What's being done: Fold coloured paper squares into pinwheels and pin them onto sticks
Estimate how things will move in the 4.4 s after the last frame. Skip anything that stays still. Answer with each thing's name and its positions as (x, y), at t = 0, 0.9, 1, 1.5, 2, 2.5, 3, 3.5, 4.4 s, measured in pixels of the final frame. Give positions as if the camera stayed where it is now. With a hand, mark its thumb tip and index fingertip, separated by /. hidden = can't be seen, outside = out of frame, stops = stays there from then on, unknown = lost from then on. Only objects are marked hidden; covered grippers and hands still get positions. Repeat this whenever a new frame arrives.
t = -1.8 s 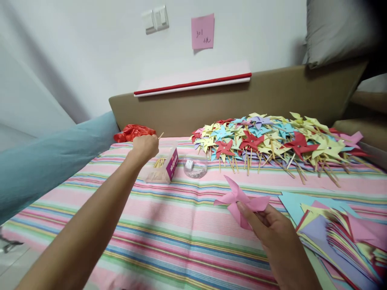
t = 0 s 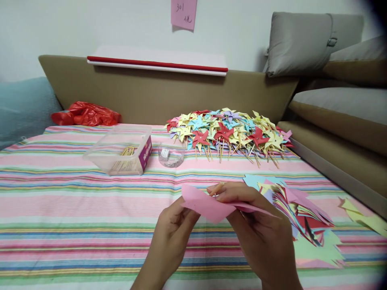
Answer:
pink paper pinwheel: (219, 206) (220, 191) (220, 189) (219, 191) (232, 231) (222, 191) (224, 178) (222, 179) (167, 159)
thin wooden stick: hidden (196, 205) (199, 203) (199, 203) (223, 216) (213, 205) (206, 199) (209, 201) (176, 184)
left hand: (205, 206)/(214, 204) (199, 207)/(208, 207) (199, 206)/(207, 207) (195, 206)/(204, 203) (192, 226)/(204, 214) (194, 208)/(204, 202) (201, 209)/(208, 206) (206, 212)/(210, 217) (182, 190)/(189, 191)
right hand: (223, 202)/(218, 201) (222, 192)/(218, 192) (221, 191)/(219, 192) (219, 192)/(219, 194) (243, 212)/(242, 212) (222, 191)/(224, 196) (224, 181)/(225, 188) (221, 182)/(225, 183) (186, 205)/(184, 221)

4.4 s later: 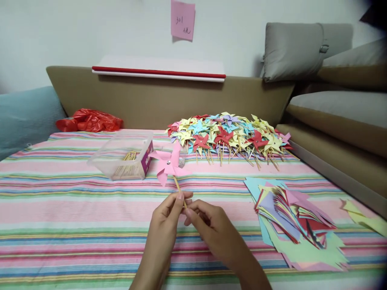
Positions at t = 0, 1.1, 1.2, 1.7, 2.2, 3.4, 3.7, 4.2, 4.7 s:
pink paper pinwheel: (169, 164) (221, 99) (220, 97) (220, 113) stops
thin wooden stick: (178, 188) (229, 116) (227, 111) hidden hidden hidden hidden hidden hidden
pink slit paper square: hidden hidden hidden hidden hidden (306, 203) (305, 197) (326, 190) (206, 191)
left hand: (185, 193)/(191, 194) (187, 199)/(196, 204) (187, 199)/(195, 206) (203, 213)/(205, 228) (233, 268)/outside (231, 269)/outside (232, 270)/outside (232, 276)/outside (185, 191)/(195, 192)
right hand: (189, 208)/(187, 223) (228, 120)/(231, 133) (228, 109)/(230, 119) (265, 157)/(268, 155) (295, 205)/(289, 196) (299, 201)/(297, 201) (298, 195)/(304, 198) (334, 182)/(332, 181) (211, 181)/(208, 176)

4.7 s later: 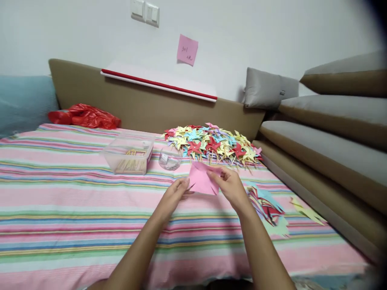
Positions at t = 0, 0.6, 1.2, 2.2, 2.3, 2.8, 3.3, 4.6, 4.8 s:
pink slit paper square: (204, 179) (182, 171) (198, 172) (196, 174) (196, 174) (199, 180) (202, 189) (190, 175) (191, 174)
left hand: (190, 178)/(193, 182) (184, 171)/(184, 174) (198, 179)/(198, 183) (198, 179)/(196, 185) (199, 179)/(196, 185) (200, 184)/(197, 177) (201, 192)/(198, 174) (189, 174)/(185, 184) (192, 175)/(187, 184)
right hand: (208, 172)/(205, 170) (200, 188)/(196, 182) (202, 180)/(200, 183) (202, 181)/(200, 184) (201, 181)/(200, 184) (208, 180)/(206, 175) (202, 188)/(201, 193) (196, 191)/(192, 191) (198, 185)/(197, 186)

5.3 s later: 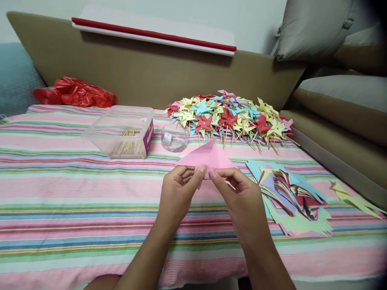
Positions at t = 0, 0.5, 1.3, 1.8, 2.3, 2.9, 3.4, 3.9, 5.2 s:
pink slit paper square: (206, 161) (206, 162) (205, 161) (188, 153) (200, 158) (220, 179) (222, 175) (225, 167) (220, 165)
left hand: (208, 167)/(202, 179) (207, 167)/(202, 179) (208, 167)/(201, 178) (188, 156)/(186, 167) (200, 163)/(190, 177) (215, 178)/(210, 190) (206, 168)/(212, 178) (212, 176)/(211, 161) (215, 173)/(215, 165)
right hand: (211, 172)/(212, 173) (210, 172)/(213, 176) (209, 170)/(212, 176) (231, 196)/(233, 217) unknown

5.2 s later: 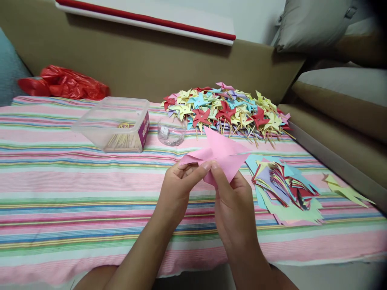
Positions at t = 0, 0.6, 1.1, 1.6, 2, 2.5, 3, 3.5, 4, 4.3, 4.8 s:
pink slit paper square: (216, 157) (195, 154) (200, 154) (210, 156) (211, 157) (212, 157) (203, 156) (202, 154) (211, 165) (210, 177) (198, 187)
left hand: (212, 165)/(211, 157) (192, 152)/(192, 160) (203, 156)/(192, 174) (211, 160)/(197, 178) (211, 161)/(200, 177) (213, 163)/(204, 174) (201, 159)/(187, 176) (202, 159)/(180, 175) (208, 165)/(188, 180) (209, 176)/(200, 188) (200, 185)/(184, 191)
right hand: (213, 161)/(211, 157) (218, 169)/(227, 154) (212, 169)/(209, 168) (212, 165)/(216, 168) (213, 165)/(217, 170) (212, 165)/(217, 167) (206, 171)/(210, 168) (207, 170)/(209, 169) (223, 162)/(229, 155) (212, 175)/(210, 178) (197, 185)/(203, 193)

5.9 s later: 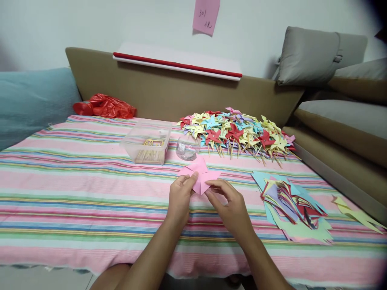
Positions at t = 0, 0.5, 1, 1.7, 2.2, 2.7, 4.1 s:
pink slit paper square: (199, 174) (205, 176) (206, 176) (183, 174) (157, 162) (160, 161) (151, 157)
left hand: (200, 172)/(197, 180) (211, 177)/(198, 187) (209, 177)/(199, 189) (183, 172)/(177, 185) (155, 162)/(154, 171) (159, 161)/(156, 173) (148, 159)/(147, 171)
right hand: (208, 191)/(206, 184) (212, 180)/(211, 181) (210, 181)/(209, 183) (201, 181)/(201, 178) (185, 148)/(187, 147) (187, 155)/(189, 153) (186, 151)/(189, 150)

